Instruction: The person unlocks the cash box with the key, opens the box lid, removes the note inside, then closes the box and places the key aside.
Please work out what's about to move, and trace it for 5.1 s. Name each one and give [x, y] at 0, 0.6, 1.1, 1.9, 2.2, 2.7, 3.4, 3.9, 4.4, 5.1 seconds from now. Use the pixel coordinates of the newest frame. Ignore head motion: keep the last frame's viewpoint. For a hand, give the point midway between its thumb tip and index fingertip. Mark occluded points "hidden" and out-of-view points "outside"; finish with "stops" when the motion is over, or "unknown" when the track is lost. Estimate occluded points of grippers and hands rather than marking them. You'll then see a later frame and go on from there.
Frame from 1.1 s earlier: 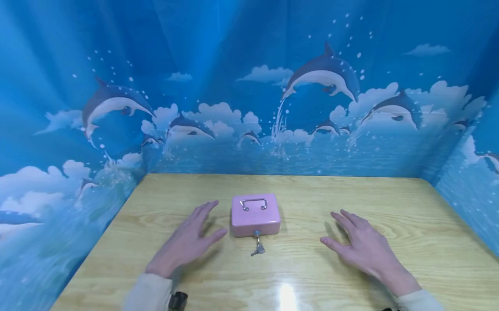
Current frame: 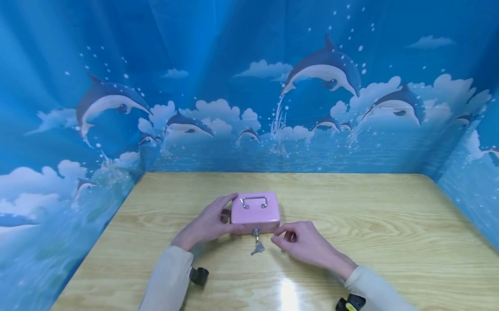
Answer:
left hand: [240, 211] [241, 208] [241, 208] [240, 210] [240, 211] [239, 215] [238, 216] [239, 212] [237, 207] [233, 192]
right hand: [271, 239] [255, 240] [255, 240] [266, 239] [274, 235] [272, 217] [269, 217] [270, 212] [272, 206] [273, 194]

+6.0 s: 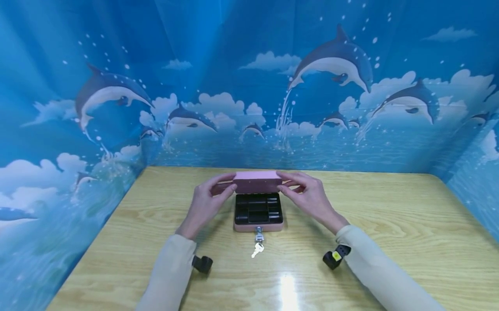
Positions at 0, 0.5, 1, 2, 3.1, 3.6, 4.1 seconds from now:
black plastic coin tray: [258, 209] [258, 209] [258, 209] [255, 209] [277, 207] [296, 202] [315, 198]
left hand: [236, 180] [238, 179] [237, 209] stops
right hand: [277, 181] [278, 179] [264, 204] [257, 211] [279, 209] [299, 204] [318, 200]

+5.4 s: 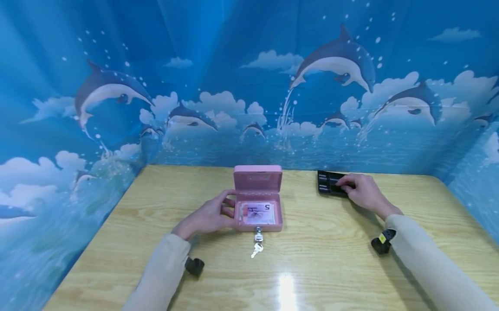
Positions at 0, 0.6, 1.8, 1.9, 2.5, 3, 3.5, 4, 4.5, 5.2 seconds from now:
right hand: [340, 186] [344, 184] [286, 205] [281, 206] [265, 207] [265, 208] [264, 211] [264, 212] [265, 211] [268, 204]

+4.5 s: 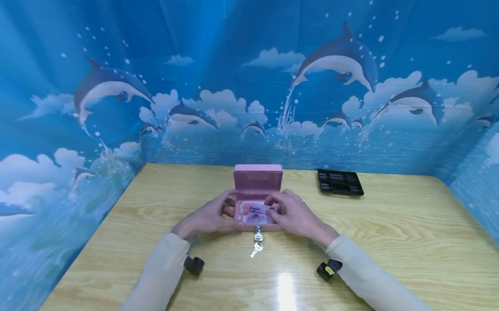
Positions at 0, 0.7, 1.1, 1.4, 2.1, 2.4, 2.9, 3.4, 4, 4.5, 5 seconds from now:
folded purple 5 banknote: [261, 214] [264, 210] [268, 206] [276, 209] [300, 208] [303, 206] [301, 204] [302, 205] [301, 204] stops
right hand: [265, 210] [269, 204] [274, 200] [280, 202] [305, 201] [306, 200] [302, 198] [302, 199] [303, 198] [288, 202] [266, 212]

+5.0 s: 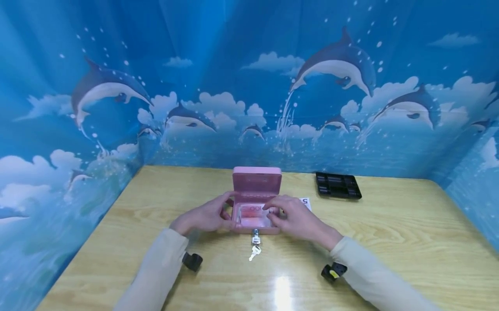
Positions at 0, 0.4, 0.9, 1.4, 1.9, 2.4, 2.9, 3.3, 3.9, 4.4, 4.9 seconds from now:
folded red 100 banknote: [254, 215] [254, 215] [253, 215] [255, 213] [260, 211] [268, 208] [277, 210] [287, 213] [310, 212] [327, 216] [333, 216]
right hand: [264, 214] [259, 215] [256, 214] [259, 209] [264, 205] [273, 200] [282, 199] [294, 203] [314, 200] [331, 203] [337, 205]

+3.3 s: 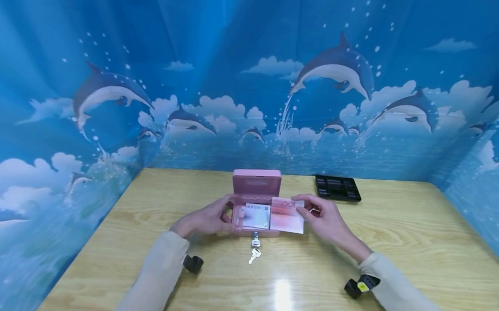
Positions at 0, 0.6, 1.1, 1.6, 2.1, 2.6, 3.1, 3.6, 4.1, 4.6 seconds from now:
folded red 100 banknote: [287, 215] [309, 214] [326, 218] [332, 218] [332, 219] [331, 217] stops
right hand: [294, 205] [314, 202] [331, 205] [336, 207] [334, 210] [332, 209] [331, 208] [331, 202] [310, 203] [287, 206]

